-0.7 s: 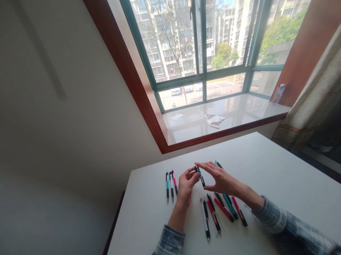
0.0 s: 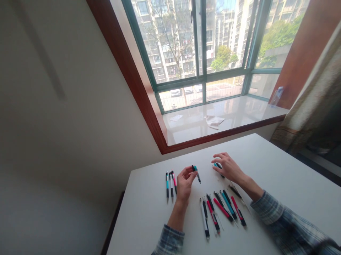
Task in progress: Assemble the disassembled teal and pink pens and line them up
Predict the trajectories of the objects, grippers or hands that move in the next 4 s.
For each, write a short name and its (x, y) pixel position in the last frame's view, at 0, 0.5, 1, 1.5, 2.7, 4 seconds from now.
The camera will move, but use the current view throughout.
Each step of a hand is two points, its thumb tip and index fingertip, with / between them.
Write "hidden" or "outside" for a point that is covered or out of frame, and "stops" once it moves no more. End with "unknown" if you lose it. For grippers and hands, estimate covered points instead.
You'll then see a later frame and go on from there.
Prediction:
teal pen barrel: (198, 175) (196, 175) (197, 175) (195, 175) (202, 175) (164, 173)
black pen grip: (193, 168) (192, 168) (192, 168) (191, 168) (200, 173) (163, 172)
thin pen refill: hidden hidden (211, 170) (212, 171) (209, 162) (164, 167)
left hand: (198, 171)/(196, 166) (197, 171)/(195, 167) (197, 170)/(195, 167) (196, 170)/(194, 166) (205, 175)/(204, 172) (168, 174)/(165, 170)
right hand: (214, 166)/(211, 163) (217, 168)/(219, 170) (216, 172)/(217, 174) (216, 173)/(216, 174) (212, 159)/(211, 158) (194, 171)/(194, 173)

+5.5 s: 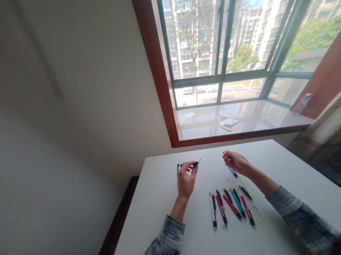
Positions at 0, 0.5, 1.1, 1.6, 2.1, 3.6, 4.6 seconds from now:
teal pen barrel: (195, 165) (202, 169) (204, 171) (204, 171) (204, 171) (211, 170) (207, 169)
black pen grip: (195, 164) (204, 167) (206, 169) (206, 168) (205, 169) (210, 169) (206, 168)
thin pen refill: (200, 160) (211, 164) (222, 159) (221, 170) (222, 174) (222, 174) hidden
left hand: (198, 167)/(198, 163) (207, 170)/(209, 167) (207, 171)/(210, 168) (207, 171)/(210, 168) (206, 171)/(210, 168) (213, 172)/(214, 169) (209, 170)/(209, 167)
right hand: (225, 154)/(226, 155) (223, 160)/(224, 164) (230, 151)/(226, 154) (221, 158)/(221, 162) (232, 174)/(230, 175) (220, 163)/(222, 166) (221, 176)/(220, 174)

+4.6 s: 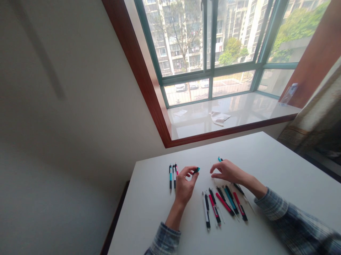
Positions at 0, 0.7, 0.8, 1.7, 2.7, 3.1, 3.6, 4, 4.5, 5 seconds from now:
teal pen barrel: (197, 171) (198, 175) (199, 175) (204, 173) (200, 171) (201, 172) (206, 173) (206, 172) (196, 167) (196, 167)
black pen grip: (196, 170) (199, 172) (200, 173) (203, 172) (199, 170) (200, 171) (204, 173) (204, 171) (194, 167) (194, 167)
thin pen refill: hidden hidden hidden hidden (212, 167) (207, 165) (213, 159) (208, 161) (197, 163) (196, 161)
left hand: (198, 172)/(198, 169) (201, 174)/(203, 171) (201, 174)/(204, 171) (205, 175)/(205, 171) (201, 172)/(201, 169) (203, 173)/(203, 170) (206, 176)/(207, 172) (208, 175)/(207, 171) (198, 169)/(196, 167) (197, 169)/(196, 166)
right hand: (211, 176)/(211, 174) (208, 167)/(209, 170) (208, 166)/(209, 169) (207, 168)/(206, 171) (215, 169)/(215, 169) (209, 166)/(211, 168) (214, 160)/(213, 162) (209, 164)/(208, 167) (214, 163)/(213, 159) (213, 159)/(211, 159)

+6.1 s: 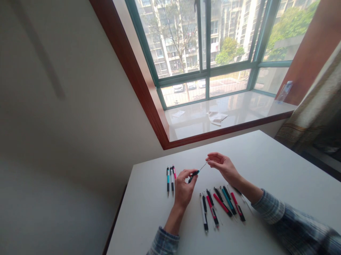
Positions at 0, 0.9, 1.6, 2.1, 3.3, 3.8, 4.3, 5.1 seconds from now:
black pen grip: (195, 173) (197, 173) (209, 160) (214, 155) (207, 161) (203, 169) (203, 168) (203, 171)
right hand: (209, 162)/(207, 156) (203, 172)/(201, 167) (212, 159)/(210, 155) (212, 158)/(211, 154) (208, 163)/(206, 158) (206, 170)/(203, 165) (204, 172)/(202, 163) (205, 167)/(209, 171)

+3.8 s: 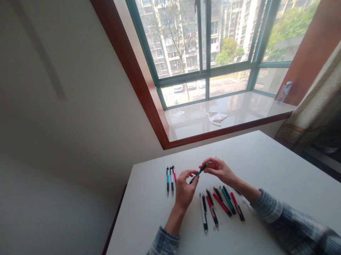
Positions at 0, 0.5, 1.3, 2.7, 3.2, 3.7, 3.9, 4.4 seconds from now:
black pen grip: (203, 169) (202, 168) (203, 171) (201, 178) (202, 176) (202, 172) (201, 173) (201, 177)
left hand: (197, 176)/(199, 173) (197, 175)/(198, 172) (197, 175)/(199, 172) (197, 180)/(201, 176) (197, 180)/(200, 177) (196, 178)/(198, 175) (196, 177)/(196, 174) (192, 177)/(192, 171)
right hand: (205, 170)/(203, 165) (204, 172)/(202, 164) (205, 167)/(208, 171) (207, 177)/(207, 177) (207, 175)/(209, 178) (207, 174)/(205, 168) (208, 174)/(205, 171) (208, 176)/(207, 175)

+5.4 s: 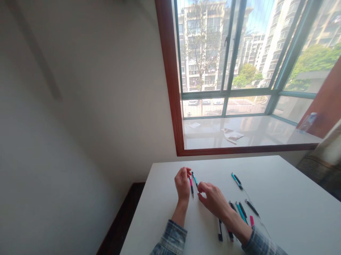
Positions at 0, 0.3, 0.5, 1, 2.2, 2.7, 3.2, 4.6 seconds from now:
black pen grip: (238, 179) (238, 179) (238, 179) (238, 179) (235, 165) (221, 176) stops
left hand: (185, 168)/(191, 172) (186, 167)/(192, 172) (187, 167)/(193, 173) (193, 168)/(198, 173) (216, 175)/(216, 175) (223, 179)/(221, 177) (220, 177)/(219, 176) (221, 179)/(221, 178)
right hand: (203, 195)/(199, 193) (202, 197)/(197, 197) (201, 199)/(195, 197) (238, 170)/(233, 167) (239, 170)/(235, 156) (229, 177)/(225, 165) (236, 167)/(234, 168) (228, 176)/(226, 175)

